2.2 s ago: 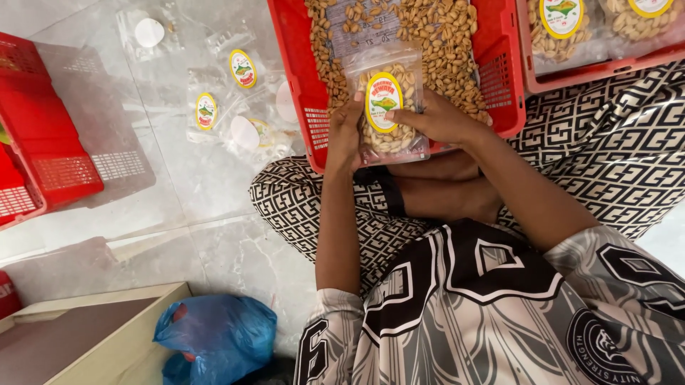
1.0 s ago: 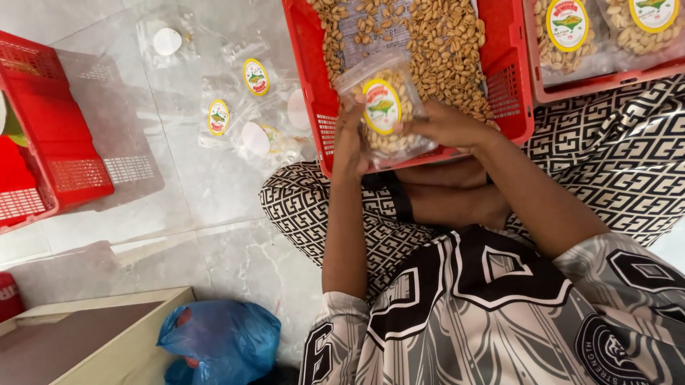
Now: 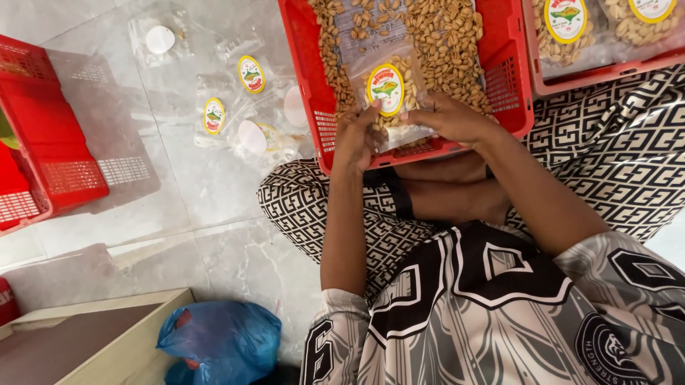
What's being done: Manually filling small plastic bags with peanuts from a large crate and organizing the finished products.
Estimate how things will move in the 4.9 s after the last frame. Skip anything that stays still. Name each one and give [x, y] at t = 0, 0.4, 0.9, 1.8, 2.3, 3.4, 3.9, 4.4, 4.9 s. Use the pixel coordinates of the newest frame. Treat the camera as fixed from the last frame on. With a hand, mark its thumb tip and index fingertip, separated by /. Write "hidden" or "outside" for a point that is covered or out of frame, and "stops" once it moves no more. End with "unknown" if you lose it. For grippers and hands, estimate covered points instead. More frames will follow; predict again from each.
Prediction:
clear labeled bag filled with peanuts: [389, 94] [383, 98] [379, 97] [373, 104] [375, 89] [399, 87] [407, 93] [403, 93] [401, 76]
left hand: [381, 99]/[378, 101] [386, 100]/[380, 93] [380, 98]/[376, 91] [363, 95]/[360, 103] [365, 97]/[365, 86] [401, 113]/[387, 80] [395, 102]/[393, 96] [395, 104]/[391, 82] [379, 100]/[385, 67]
right hand: [392, 113]/[417, 129] [392, 119]/[413, 132] [393, 126]/[408, 136] [394, 129]/[406, 138] [403, 97]/[397, 104] [407, 93]/[406, 80] [406, 95]/[405, 88] [411, 80]/[407, 93] [408, 85]/[397, 77]

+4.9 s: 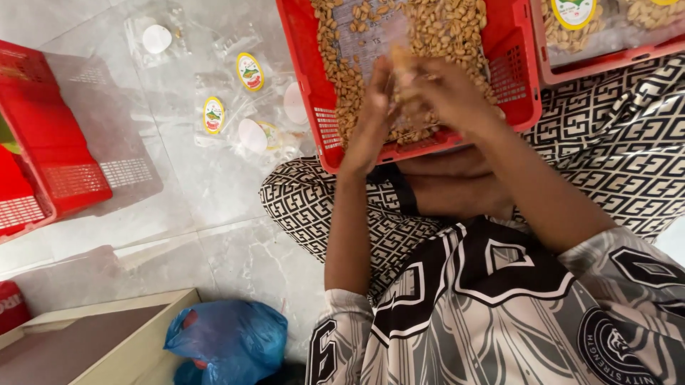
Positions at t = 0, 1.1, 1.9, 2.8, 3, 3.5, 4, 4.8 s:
clear labeled bag filled with peanuts: [400, 70] [386, 87] [368, 95] [387, 107] [388, 110] [403, 117] [406, 122] [414, 91]
left hand: [379, 96]/[384, 60] [361, 96]/[376, 81] [356, 91]/[366, 89] [382, 90]/[374, 82] [380, 93]/[368, 85] [399, 95]/[388, 90] [399, 94]/[394, 90] [405, 107]/[402, 88]
right hand: [409, 78]/[397, 70] [364, 136]/[368, 82] [383, 128]/[365, 99] [399, 101]/[416, 118] [399, 101]/[416, 119] [396, 110]/[407, 119] [403, 100]/[404, 105] [417, 82]/[420, 83]

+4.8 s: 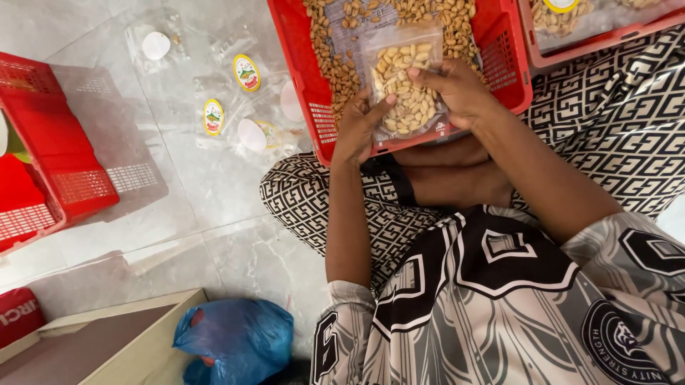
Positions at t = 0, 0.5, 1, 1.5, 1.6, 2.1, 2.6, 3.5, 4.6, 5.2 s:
clear labeled bag filled with peanuts: [405, 83] [400, 72] [391, 64] [373, 58] [390, 54] [412, 64] [411, 71] [409, 80] [389, 80] outside
left hand: [395, 99]/[393, 82] [394, 99]/[391, 97] [392, 99]/[387, 81] [387, 95]/[374, 66] [398, 100]/[387, 66] [385, 86]/[368, 76] [401, 96]/[389, 97] [404, 95]/[400, 84] [355, 90]/[362, 89] [347, 83]/[376, 81]
right hand: [406, 75]/[410, 75] [402, 88]/[396, 80] [400, 103]/[393, 73] [400, 87]/[398, 52] [400, 85]/[396, 57] [406, 76]/[405, 67] [412, 66]/[411, 70] [411, 62]/[403, 74] [418, 66]/[411, 70] outside

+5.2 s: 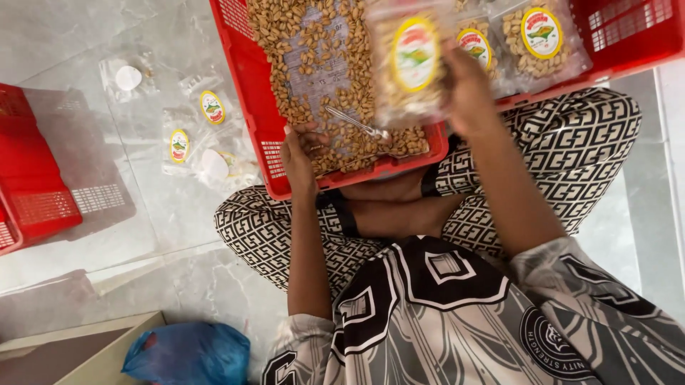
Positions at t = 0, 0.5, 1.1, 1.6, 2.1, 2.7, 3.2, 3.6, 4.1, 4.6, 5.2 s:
clear labeled bag filled with peanuts: [413, 59] [496, 35] [461, 1] outside outside stops
empty clear bag with oval label: [128, 77] [128, 77] [128, 77] [128, 77] [128, 77] [128, 77] [128, 77] [128, 77] [128, 77] [151, 90] [168, 95]
left hand: [288, 129]/[318, 126] [295, 129]/[319, 128] [300, 131]/[321, 131] [304, 129]/[323, 130] [307, 132]/[324, 131] [324, 135]/[322, 128] [286, 133]/[293, 124] [203, 121]/[195, 107] [185, 100]/[155, 90] [178, 110]/[181, 103] [192, 119]/[178, 98]
right hand: [445, 43]/[424, 54] [531, 26]/[528, 18] [469, 6]/outside [469, 14]/outside [455, 15]/outside [349, 189]/[333, 160] [363, 187]/[353, 163] [358, 191]/[357, 164] [373, 192]/[368, 168] [374, 193]/[375, 168] [368, 189]/[366, 167]

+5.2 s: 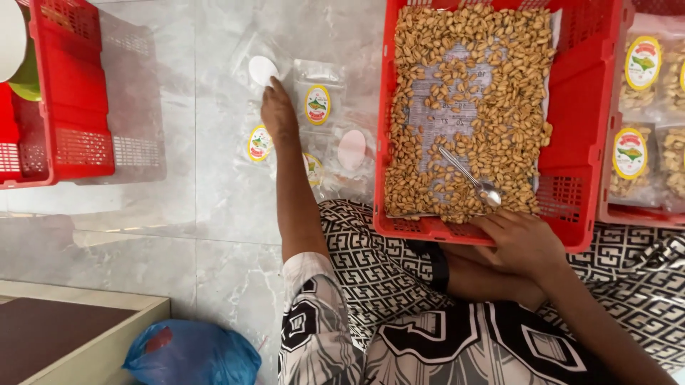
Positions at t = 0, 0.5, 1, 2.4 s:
empty clear bag with oval label: [263, 71] [272, 78] [515, 150] [489, 192]
left hand: [273, 102]/[269, 77] [272, 120]/[263, 115] [462, 170]/[465, 158] [477, 184]/[430, 148]
right hand: [472, 246]/[472, 220] [468, 246]/[471, 219] [571, 178]/[565, 168] [520, 196]/[524, 192]

